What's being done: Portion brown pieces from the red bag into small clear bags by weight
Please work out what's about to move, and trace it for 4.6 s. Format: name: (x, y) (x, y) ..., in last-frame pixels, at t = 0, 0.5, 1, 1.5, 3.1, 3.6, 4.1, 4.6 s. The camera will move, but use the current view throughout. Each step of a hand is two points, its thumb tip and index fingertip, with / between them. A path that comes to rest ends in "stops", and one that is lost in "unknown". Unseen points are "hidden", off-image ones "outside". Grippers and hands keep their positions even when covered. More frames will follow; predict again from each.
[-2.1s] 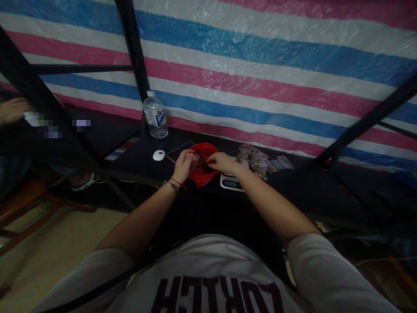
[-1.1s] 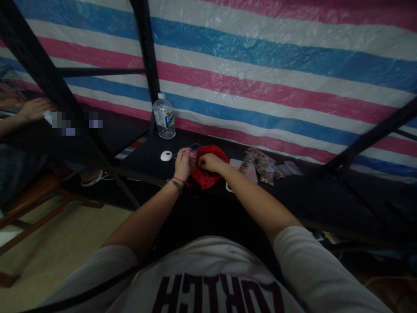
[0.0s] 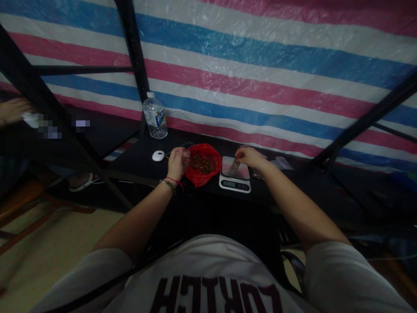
right hand: (238, 161)/(235, 158) (226, 153)/(220, 152) (190, 171)/(186, 174) (189, 165)/(189, 166) (222, 163)/(217, 163) (204, 165)/(198, 164) (196, 167)/(191, 167) (210, 158)/(204, 159)

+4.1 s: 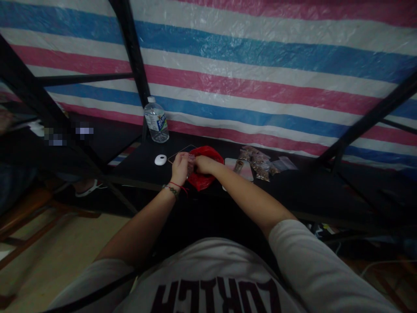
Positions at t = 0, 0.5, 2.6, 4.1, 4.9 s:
small clear zip bag: (190, 163) (190, 163) hidden (284, 168) (285, 177)
right hand: (198, 170)/(194, 170) (212, 161)/(206, 161) (247, 164)/(241, 162) (296, 172)/(288, 168) (287, 178)/(287, 172)

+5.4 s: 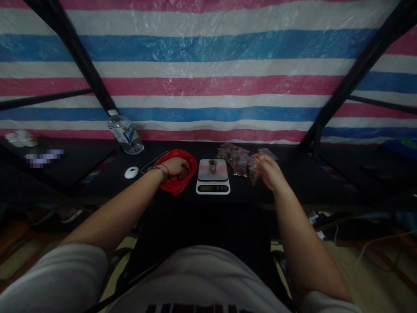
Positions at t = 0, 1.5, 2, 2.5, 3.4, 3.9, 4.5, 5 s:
small clear zip bag: (254, 169) (247, 171) stops
left hand: (184, 171)/(190, 171) (184, 171)/(188, 170) (174, 168)/(178, 169) (170, 178)/(177, 175) (171, 173)/(175, 172) (200, 159)/(204, 157) (214, 161)/(216, 162) (213, 163)/(217, 163)
right hand: (256, 160)/(259, 163) (247, 170)/(249, 160) (247, 170)/(248, 160) (246, 170)/(248, 161) (241, 173)/(242, 164) stops

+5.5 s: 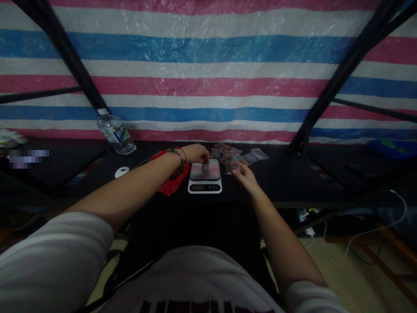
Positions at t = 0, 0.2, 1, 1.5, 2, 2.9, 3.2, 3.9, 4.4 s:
small clear zip bag: (235, 170) (235, 170) (236, 170) (238, 170) (238, 171) (238, 170) (240, 169) (184, 159) (188, 181)
left hand: (203, 161)/(209, 162) (204, 161)/(209, 162) (169, 168)/(175, 168) (188, 162)/(192, 161) (206, 162)/(208, 161) (191, 160)/(193, 159) (168, 171)/(169, 170) (194, 170)/(192, 154) (186, 189)/(189, 183)
right hand: (233, 171)/(234, 164) (233, 171)/(233, 164) (233, 171)/(233, 163) (235, 169)/(236, 162) (236, 169)/(236, 162) (235, 169)/(236, 162) (238, 168)/(238, 160) (180, 162)/(183, 146) (191, 181)/(186, 184)

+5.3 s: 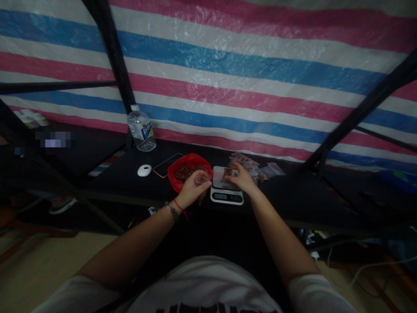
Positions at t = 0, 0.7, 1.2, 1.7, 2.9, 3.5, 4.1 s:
small clear zip bag: (203, 184) (206, 184) (209, 187) (211, 192) (209, 191) (212, 191) (220, 200)
small bunch of brown pieces: (230, 173) (227, 173) (221, 183) (221, 189) hidden hidden (220, 204)
left hand: (212, 182)/(209, 178) (217, 188)/(213, 180) (218, 194)/(214, 183) (218, 199)/(217, 187) (218, 193)/(214, 182) (216, 197)/(215, 177) (223, 205)/(223, 188)
right hand: (226, 176)/(231, 163) (223, 178)/(225, 168) (217, 192)/(220, 181) (218, 197)/(215, 186) (229, 179)/(229, 170) (215, 196)/(212, 195) (227, 192)/(224, 194)

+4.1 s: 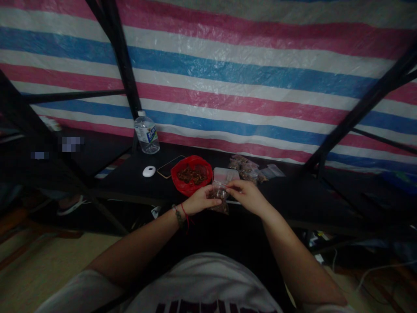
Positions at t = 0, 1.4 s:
left hand: (223, 202)/(224, 187) (217, 185)/(216, 185)

